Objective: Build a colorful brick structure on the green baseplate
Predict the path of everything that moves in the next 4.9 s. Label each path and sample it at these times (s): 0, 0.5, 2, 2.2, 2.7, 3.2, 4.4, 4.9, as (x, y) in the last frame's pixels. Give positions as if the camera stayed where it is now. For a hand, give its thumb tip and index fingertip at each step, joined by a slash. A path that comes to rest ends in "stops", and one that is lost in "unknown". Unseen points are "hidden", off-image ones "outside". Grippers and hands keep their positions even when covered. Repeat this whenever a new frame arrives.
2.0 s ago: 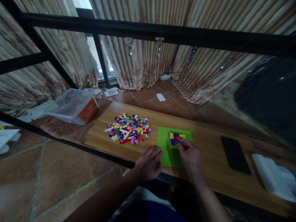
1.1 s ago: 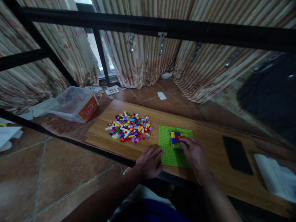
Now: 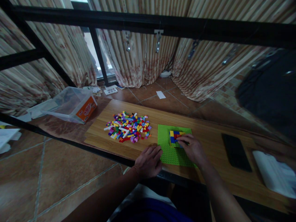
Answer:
right hand: (179, 141)/(176, 140) (178, 141)/(176, 140) (173, 139)/(172, 139) (156, 139)/(154, 138) (151, 136)/(149, 138) (175, 146)/(172, 143) (176, 142)/(173, 141) (176, 142)/(174, 144)

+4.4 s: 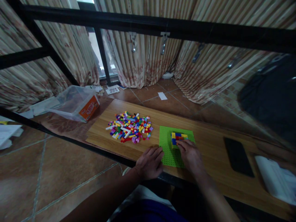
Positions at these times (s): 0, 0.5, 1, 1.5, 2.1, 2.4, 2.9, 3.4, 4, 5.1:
left hand: (162, 164)/(165, 155) (162, 164)/(165, 155) (162, 165)/(166, 155) (162, 164)/(165, 155) (162, 164)/(165, 154) (162, 164)/(166, 154) (162, 165)/(166, 155) (163, 165)/(165, 155) (163, 165)/(163, 160) (164, 166)/(162, 160)
right hand: (178, 144)/(175, 143) (178, 144)/(176, 146) (178, 143)/(175, 144) (179, 142)/(178, 143) (178, 143)/(178, 144) (178, 143)/(178, 144) (178, 141)/(179, 143) (178, 142)/(179, 144) (150, 138)/(147, 136) (150, 138)/(148, 137)

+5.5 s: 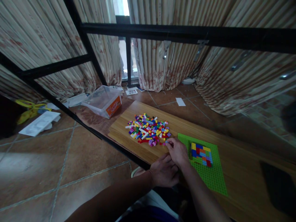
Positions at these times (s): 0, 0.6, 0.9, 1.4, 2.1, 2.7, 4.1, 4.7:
right hand: (167, 143)/(166, 144) (169, 143)/(167, 142) (169, 143)/(167, 140) (167, 142)/(164, 141) (169, 143)/(166, 140) (167, 142)/(166, 142) (160, 140)/(158, 141) (160, 140)/(159, 141)

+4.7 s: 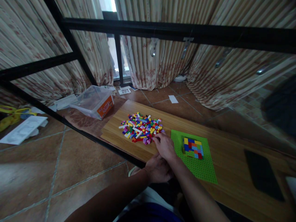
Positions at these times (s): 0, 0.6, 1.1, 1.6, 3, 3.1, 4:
small light blue brick: hidden (156, 140) (156, 139) (157, 139) (190, 146) stops
right hand: (154, 138)/(154, 139) (155, 141)/(154, 140) (157, 140)/(156, 139) (158, 140)/(157, 140) (191, 148)/(188, 147) (191, 147)/(188, 148) (197, 146)/(197, 144)

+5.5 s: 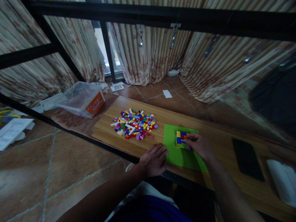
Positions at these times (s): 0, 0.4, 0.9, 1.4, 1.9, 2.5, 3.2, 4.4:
right hand: (184, 139)/(185, 138) (184, 139)/(185, 137) (195, 142)/(194, 140) (181, 129)/(183, 125) (179, 129)/(181, 126) (176, 129)/(181, 126) stops

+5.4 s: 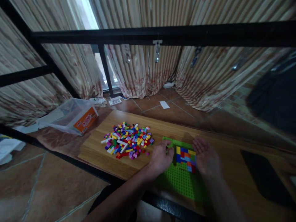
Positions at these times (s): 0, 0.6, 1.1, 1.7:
left hand: (171, 149)/(173, 145) (178, 155)/(180, 146) (173, 149)/(175, 143) (166, 142)/(170, 138)
right hand: (204, 144)/(197, 141) (192, 153)/(190, 153) (186, 150)/(186, 148) (184, 149)/(186, 149)

